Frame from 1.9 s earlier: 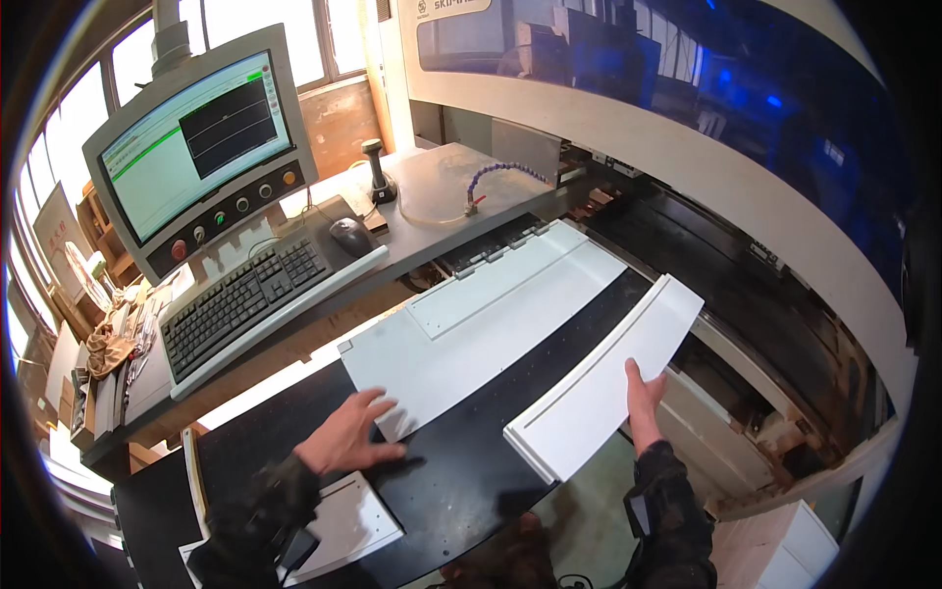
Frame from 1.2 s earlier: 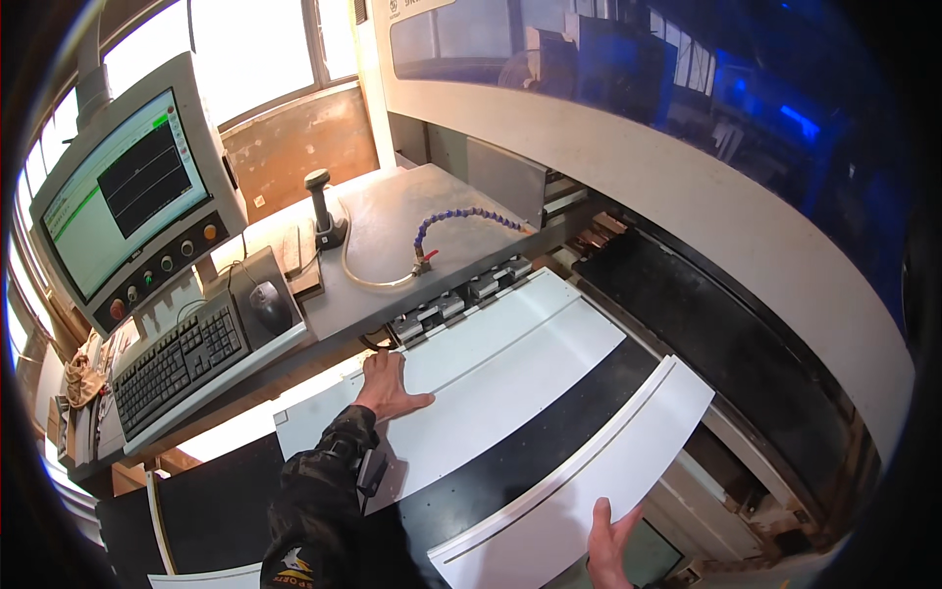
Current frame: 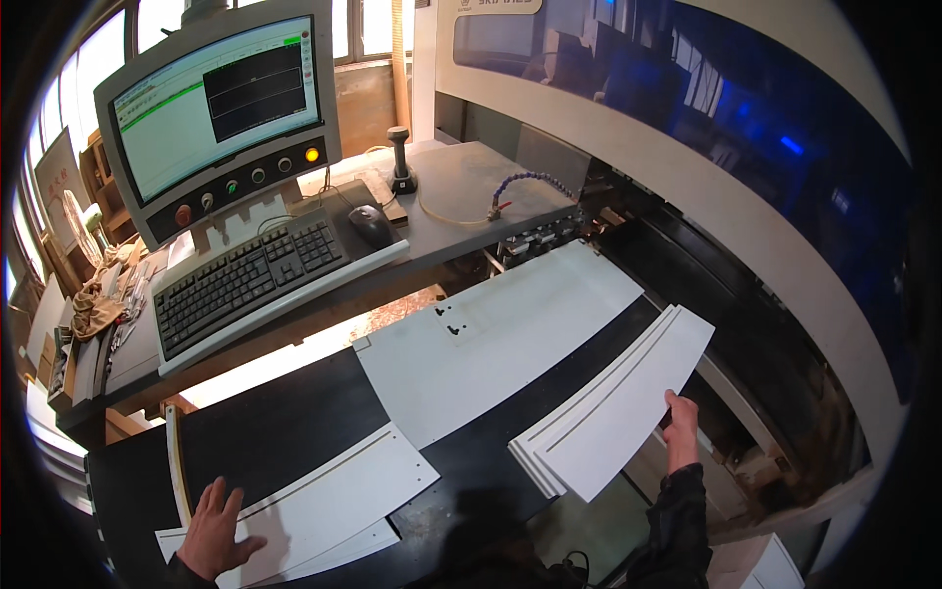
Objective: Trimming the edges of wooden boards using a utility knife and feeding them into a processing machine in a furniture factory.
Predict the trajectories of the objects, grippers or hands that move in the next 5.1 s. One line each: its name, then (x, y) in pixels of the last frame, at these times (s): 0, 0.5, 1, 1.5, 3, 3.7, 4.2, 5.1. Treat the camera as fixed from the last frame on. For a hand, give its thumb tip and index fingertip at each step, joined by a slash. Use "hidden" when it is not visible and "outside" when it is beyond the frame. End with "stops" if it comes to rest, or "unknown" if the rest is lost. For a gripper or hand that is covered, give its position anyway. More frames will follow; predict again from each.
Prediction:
white grooved board with drilled holes: (302, 508) (269, 523) (269, 523) (269, 523) (269, 523) (260, 519) (255, 534) (255, 534)
white grooved board: (626, 401) (620, 274) (602, 225) (591, 221) (519, 433) stops
white grooved board with drilled holes: (339, 549) (339, 549) (339, 549) (339, 549) (339, 549) (280, 557) hidden hidden
yellow air blow gun: hidden hidden hidden hidden outside outside outside (218, 583)
left hand: (263, 546)/(236, 496) (535, 385)/(520, 355) (560, 349)/(537, 325) (557, 352)/(535, 329) (459, 566)/(436, 542) unknown
right hand: (668, 390)/(664, 396) (620, 299)/(620, 301) (558, 278)/(561, 283) (567, 269)/(571, 280) (481, 347)/(494, 357) (335, 518)/(371, 491) (273, 573)/(247, 544) outside/(182, 588)

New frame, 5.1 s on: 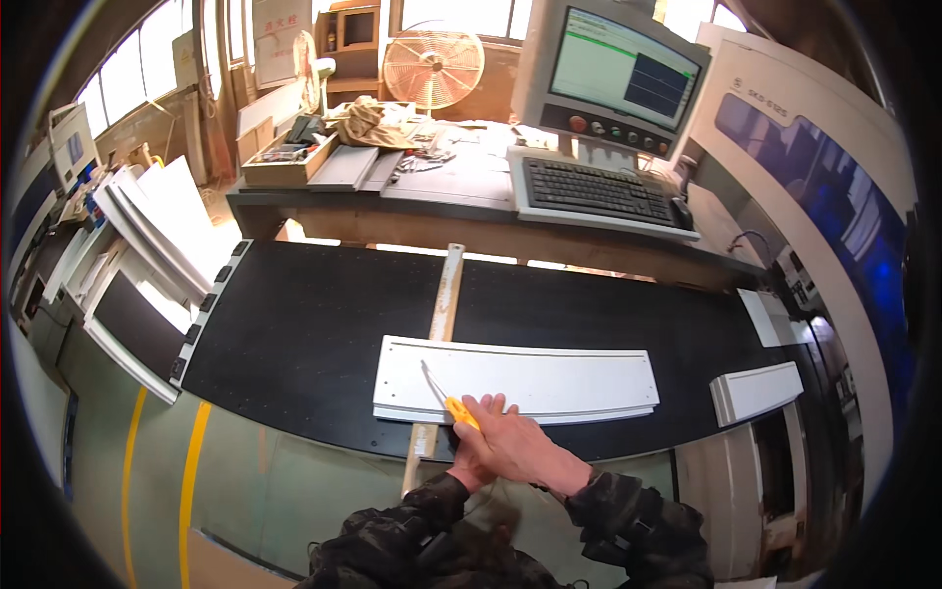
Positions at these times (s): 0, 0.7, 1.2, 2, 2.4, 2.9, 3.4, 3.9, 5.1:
white grooved board with drilled holes: (515, 378) (515, 378) (515, 378) (515, 378) (515, 378) (515, 378) (515, 378) (515, 378) (521, 341)
yellow air blow gun: (461, 412) (680, 392) (690, 434) (676, 425) (548, 459) (503, 461) (498, 461) (426, 465) hidden
left hand: (513, 439)/(509, 404) (510, 441)/(511, 410) (507, 439)/(509, 409) (506, 437)/(505, 408) (513, 437)/(513, 408) (513, 442)/(514, 409) (425, 459)/(430, 452) (336, 486)/(345, 485) (551, 389)/(597, 340)
right hand: (465, 432)/(476, 395) (682, 393)/(673, 401) (690, 441)/(685, 434) (675, 432)/(666, 441) (551, 471)/(539, 453) (492, 478)/(482, 449) (485, 467)/(478, 446) (424, 475)/(425, 453) (641, 543)/(637, 548)

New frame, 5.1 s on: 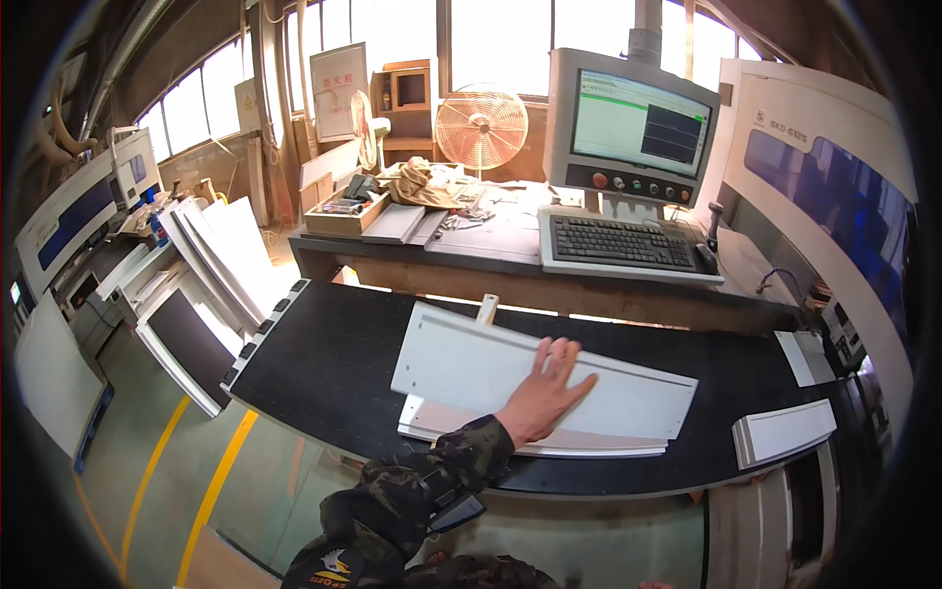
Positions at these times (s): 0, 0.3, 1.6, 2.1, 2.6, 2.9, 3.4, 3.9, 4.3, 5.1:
white grooved board with drilled holes: (537, 378) (539, 313) (608, 382) (628, 371) (693, 296) (559, 294) (480, 368) (471, 366) (453, 370) (464, 366)
left hand: (554, 417)/(594, 373) (603, 358)/(637, 328) (561, 431)/(611, 365) (580, 411)/(630, 363) (624, 427)/(636, 318) (598, 389)/(622, 345) (467, 453)/(533, 406) (451, 466)/(527, 413) (461, 455)/(534, 402) (456, 463)/(531, 402)
right hand: (646, 586)/outside outside outside outside outside outside outside (646, 562)/(644, 561) (609, 525)/(599, 512) (584, 532)/(576, 517)

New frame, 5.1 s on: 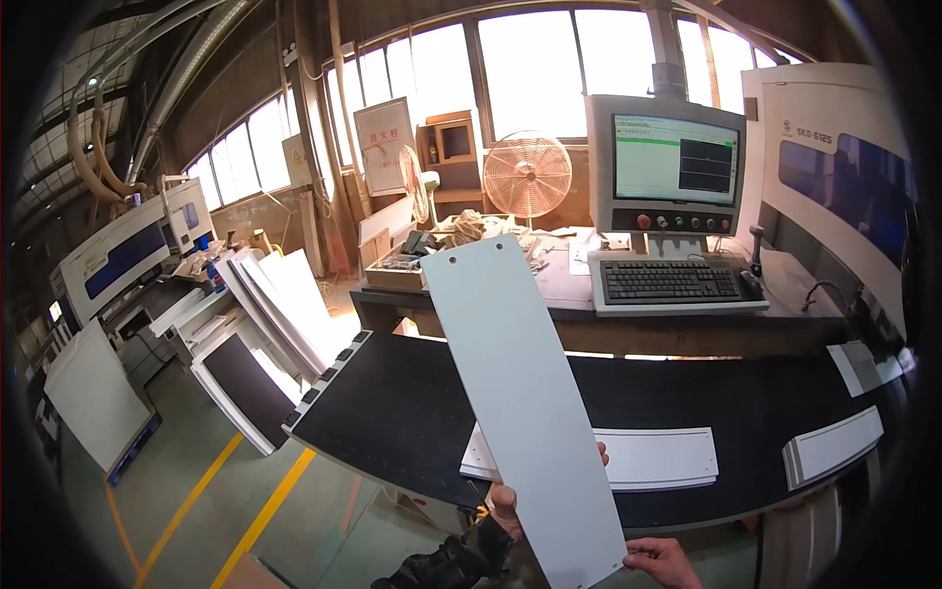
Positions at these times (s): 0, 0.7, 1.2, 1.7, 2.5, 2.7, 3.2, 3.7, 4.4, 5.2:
white grooved board with drilled holes: (523, 409) (528, 446) (533, 449) (531, 443) (543, 297) (688, 350) (599, 458) (582, 461) (588, 458) (592, 461)
left hand: (511, 491)/(583, 438) (513, 451)/(567, 407) (510, 454)/(570, 403) (483, 453)/(536, 381) (595, 379)/(607, 320) (624, 437)/(643, 362) (587, 500)/(602, 445) (413, 455)/(418, 437) (487, 477)/(479, 457) (478, 475)/(475, 462)
right hand: (630, 561)/(623, 547) (669, 521)/(662, 515) (679, 514)/(672, 508) (683, 517)/(676, 511) (699, 503)/(692, 498) (709, 508)/(700, 506) (730, 491)/(726, 490) (712, 467)/(711, 470) stops

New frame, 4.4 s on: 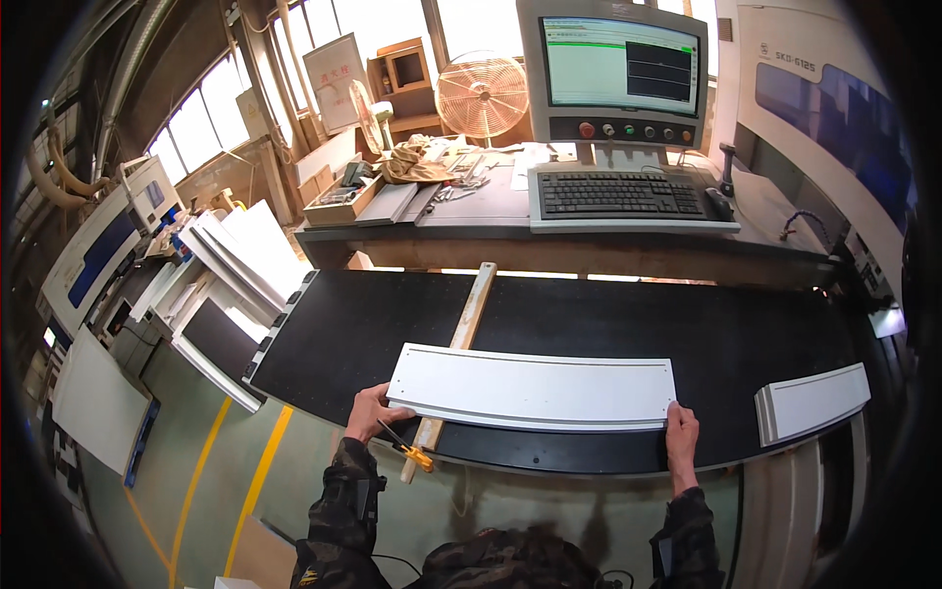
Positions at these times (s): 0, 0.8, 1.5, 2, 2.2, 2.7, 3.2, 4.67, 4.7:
white grooved board with drilled holes: (533, 387) (536, 392) (557, 389) stops
left hand: (413, 413)/(405, 391) (403, 411)/(400, 397) (335, 405)/(332, 384) (693, 478)/(697, 464) (725, 468)/(727, 440) (715, 470)/(723, 435) (714, 469)/(724, 435) (731, 470)/(736, 436) (731, 470)/(735, 436)
right hand: (675, 406)/(671, 411) (674, 408)/(672, 409) (675, 410)/(670, 409) (832, 421)/(839, 428) (841, 404)/(838, 428) (835, 391)/(837, 422) stops

